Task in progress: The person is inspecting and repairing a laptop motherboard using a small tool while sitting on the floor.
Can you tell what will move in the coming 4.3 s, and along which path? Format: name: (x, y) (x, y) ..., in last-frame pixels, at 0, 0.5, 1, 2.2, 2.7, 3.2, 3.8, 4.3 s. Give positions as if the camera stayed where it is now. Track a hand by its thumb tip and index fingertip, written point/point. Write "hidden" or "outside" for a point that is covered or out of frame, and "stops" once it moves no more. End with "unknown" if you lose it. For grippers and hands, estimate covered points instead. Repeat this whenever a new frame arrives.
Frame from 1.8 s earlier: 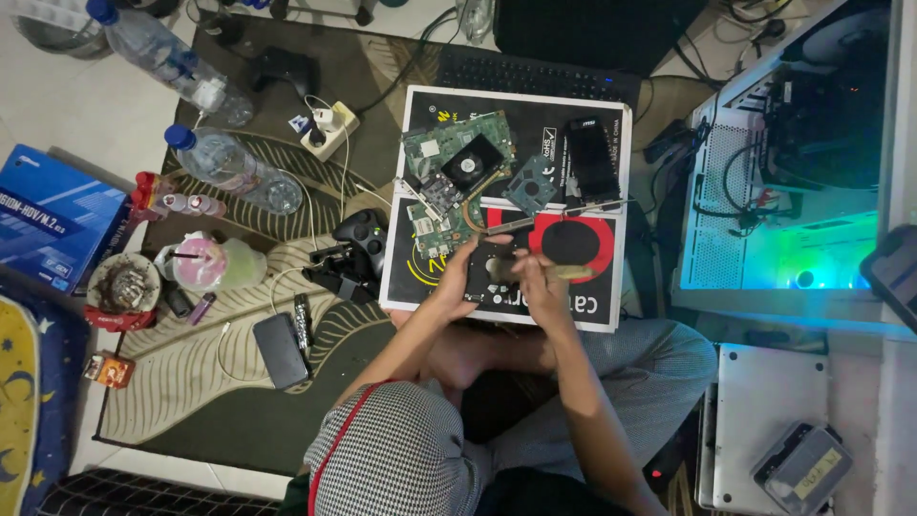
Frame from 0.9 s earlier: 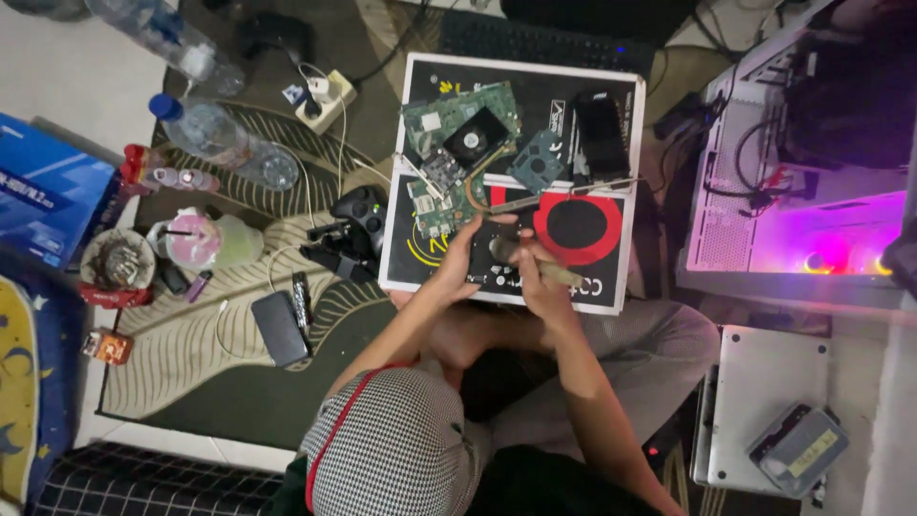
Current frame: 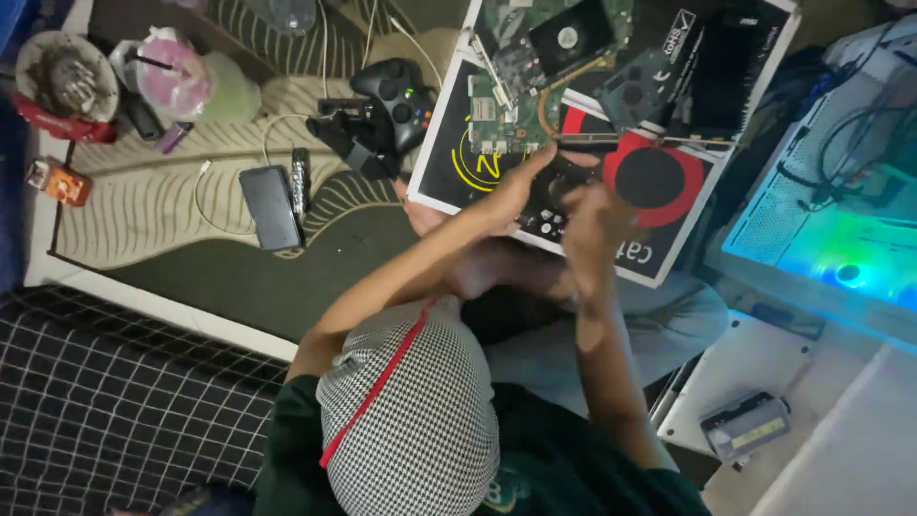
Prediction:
wooden-handled brush: (605, 215) (622, 183) (590, 218) (677, 170) (646, 93) (648, 123) (658, 147) (669, 158)
small black circuit board: (555, 198) (552, 202) (551, 201) (625, 129) (615, 59) (610, 62) (655, 52) (655, 52)
graphics card with black fan: (552, 46) (552, 46) (552, 46) (552, 46) (552, 46) (552, 46) (529, 49) (646, 59)
left hand: (572, 138)/(585, 154) (561, 144)/(575, 151) (552, 138)/(572, 159) (563, 177)/(569, 158) (537, 154)/(538, 134) (518, 98)/(499, 40) (511, 93)/(497, 43) (606, 97)/(604, 51)
right hand: (580, 194)/(565, 206) (579, 191)/(576, 199) (564, 197)/(547, 209) (644, 140)/(657, 153) (630, 86)/(654, 74) (620, 113)/(639, 100) (644, 142)/(643, 139) (657, 149)/(660, 140)

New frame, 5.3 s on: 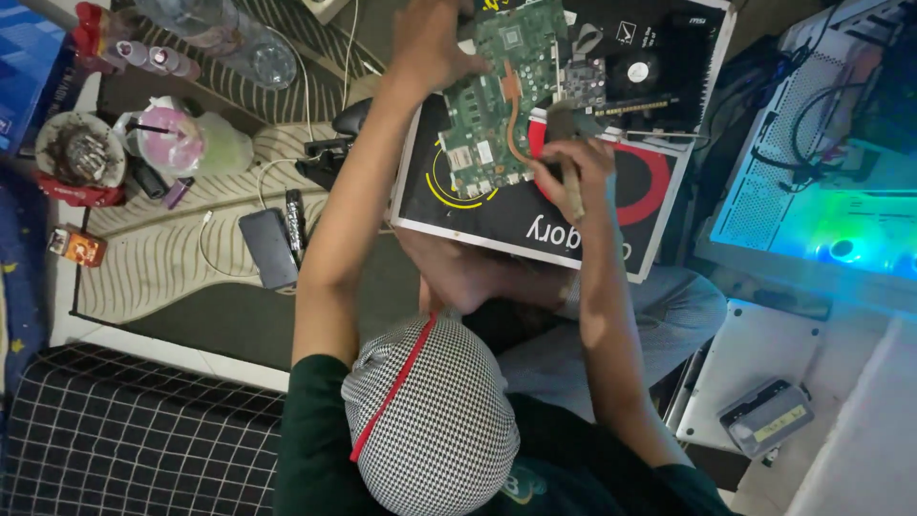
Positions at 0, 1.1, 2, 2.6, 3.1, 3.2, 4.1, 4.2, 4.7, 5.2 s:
wooden-handled brush: (567, 161) (570, 132) (598, 185) (580, 183) (526, 207) (545, 186) (545, 185) (544, 188) (550, 188) (543, 195)
green laptop motherboard: (504, 97) (510, 180) (534, 199) (533, 215) (550, 213) stops
black smartphone: (269, 248) (269, 248) (269, 248) (269, 248) (269, 248) (269, 248) (258, 222) (250, 208) (345, 116) (365, 113)
left hand: (475, 69)/(466, 18) (453, 174)/(433, 172) (480, 194)/(463, 203) (506, 218)/(503, 145) (503, 224)/(509, 148) (505, 222)/(504, 156) (275, 230)/(253, 217) (244, 212)/(243, 200) (357, 145)/(344, 99) (359, 151)/(362, 89)
right hand: (535, 168)/(546, 151) (554, 147)/(553, 123) (571, 179)/(565, 168) (553, 181)/(549, 182) (485, 205)/(489, 206) (508, 177)/(508, 181) (508, 171)/(505, 191) (516, 169)/(510, 189) (523, 181)/(518, 195) (518, 187)/(512, 202)

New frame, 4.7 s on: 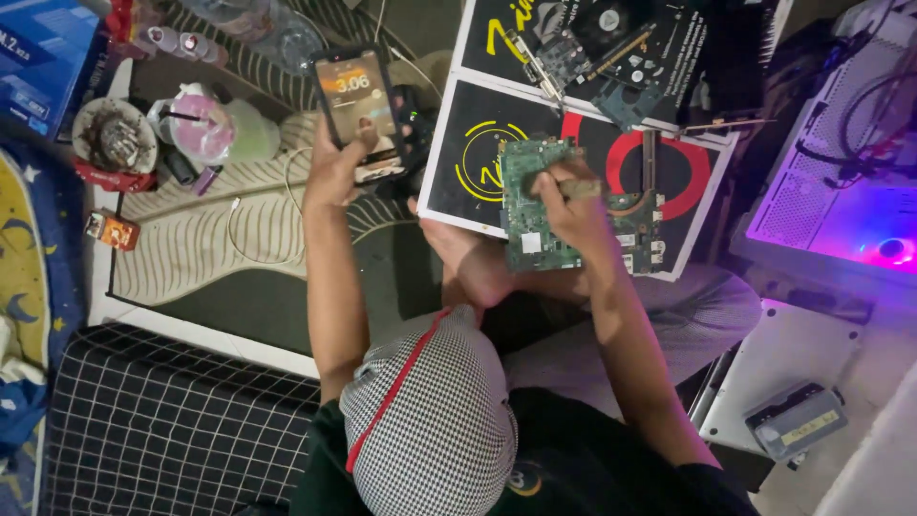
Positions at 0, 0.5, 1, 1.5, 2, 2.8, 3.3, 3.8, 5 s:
wooden-handled brush: (570, 186) (563, 193) (567, 191) (571, 186) (573, 182) (582, 170) (558, 177) (571, 164) (552, 150)
black smartphone: (360, 115) (380, 112) (379, 114) (320, 153) (285, 253) (286, 237) stops
left hand: (374, 141)/(361, 94) (376, 148)/(379, 84) (374, 150)/(379, 88) (278, 163)/(292, 147) (251, 236)/(266, 238) (511, 278)/(516, 202) (508, 232)/(509, 204) stops
right hand: (542, 178)/(537, 193) (537, 184)/(531, 200) (541, 181)/(534, 202) (549, 164)/(530, 184) (544, 159)/(534, 172) (554, 161)/(552, 156) (536, 175)/(530, 182) (539, 164)/(544, 165) (532, 150)/(535, 152)

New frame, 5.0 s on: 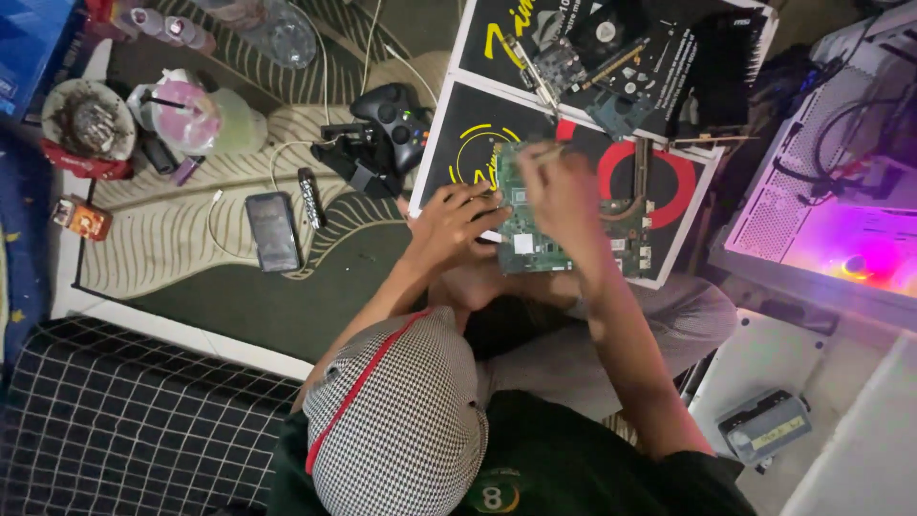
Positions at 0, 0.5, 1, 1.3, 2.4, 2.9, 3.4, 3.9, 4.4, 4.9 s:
wooden-handled brush: (547, 155) (556, 136) (570, 200) (572, 233) (627, 262) (605, 264) (607, 271) (625, 267) (627, 257) (620, 266)
left hand: (505, 240)/(506, 213) (504, 238)/(504, 213) (503, 244)/(504, 214) (506, 244)/(507, 214) (496, 246)/(501, 215) (494, 266)/(531, 219) (525, 223)/(560, 212) (487, 246)/(548, 212) (491, 236)/(565, 200) (491, 245)/(568, 202)
right hand: (527, 155)/(530, 157) (525, 143)/(520, 146) (536, 200)/(538, 207) (539, 233)/(544, 224) (597, 247)/(593, 247) (581, 255)/(575, 254) (587, 269)/(587, 256) (592, 257)/(589, 255) (623, 239)/(620, 240) (581, 259)/(582, 246)

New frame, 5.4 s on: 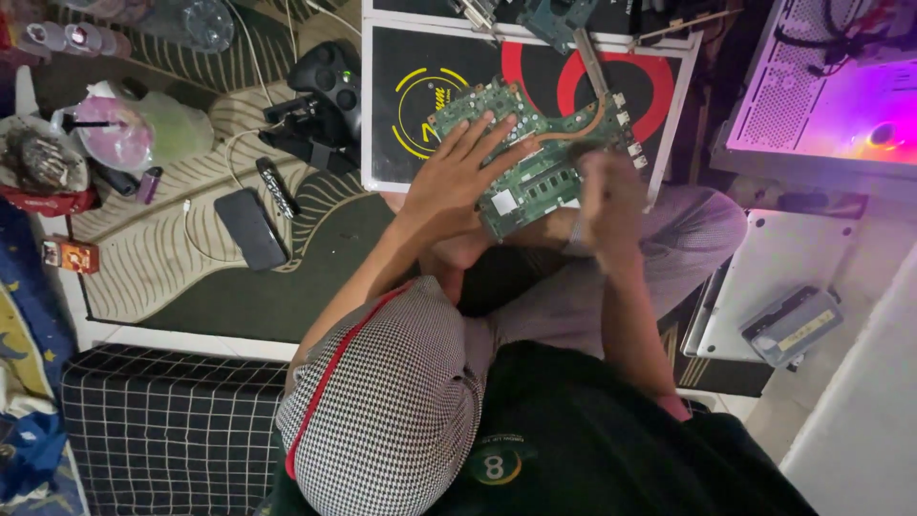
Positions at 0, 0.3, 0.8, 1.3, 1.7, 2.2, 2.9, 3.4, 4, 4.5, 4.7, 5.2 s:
wooden-handled brush: (609, 166) (613, 158) (583, 179) (648, 147) (605, 160) (587, 158) (582, 162) (636, 138) (610, 138) (600, 145) (622, 126) (555, 170)
left hand: (466, 187)/(531, 140) (464, 195)/(530, 141) (474, 189)/(528, 137) (469, 208)/(531, 128) (472, 204)/(529, 124) (469, 204)/(527, 124) (470, 204)/(529, 122) (469, 205)/(528, 124) (465, 200)/(525, 124) (464, 197)/(515, 112) (463, 201)/(516, 114) (464, 193)/(508, 109)
right hand: (590, 163)/(582, 161) (584, 150)/(582, 152) (554, 172)/(550, 166) (602, 157)/(604, 128) (576, 152)/(569, 151) (555, 156)/(549, 156) (547, 156)/(541, 159) (594, 135)/(602, 125) (563, 155)/(564, 146) (569, 121)/(565, 121) (577, 122)/(563, 124) (522, 146)/(520, 142)

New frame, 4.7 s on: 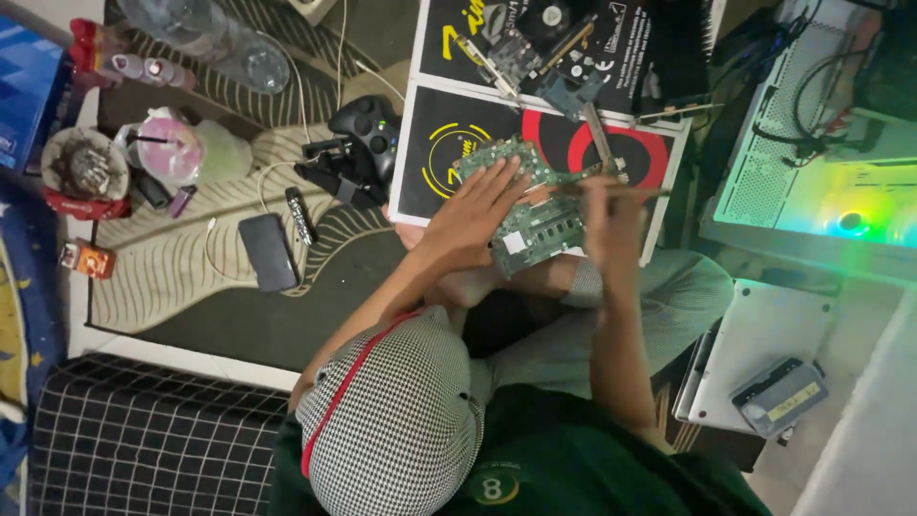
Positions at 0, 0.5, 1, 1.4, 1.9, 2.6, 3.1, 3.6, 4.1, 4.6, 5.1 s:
wooden-handled brush: (619, 192) (560, 224) (599, 187) (580, 208) (600, 203) (631, 200) (593, 216) (611, 213) (618, 210) (588, 226) (638, 205)
right hand: (581, 185)/(568, 187) (533, 201)/(531, 198) (554, 179)/(549, 178) (545, 198)/(546, 193) (561, 197)/(557, 217) (595, 189)/(585, 197) (572, 203)/(564, 205) (581, 199)/(571, 205) (589, 196)/(581, 200) (560, 216)/(553, 216) (605, 183)/(594, 193)

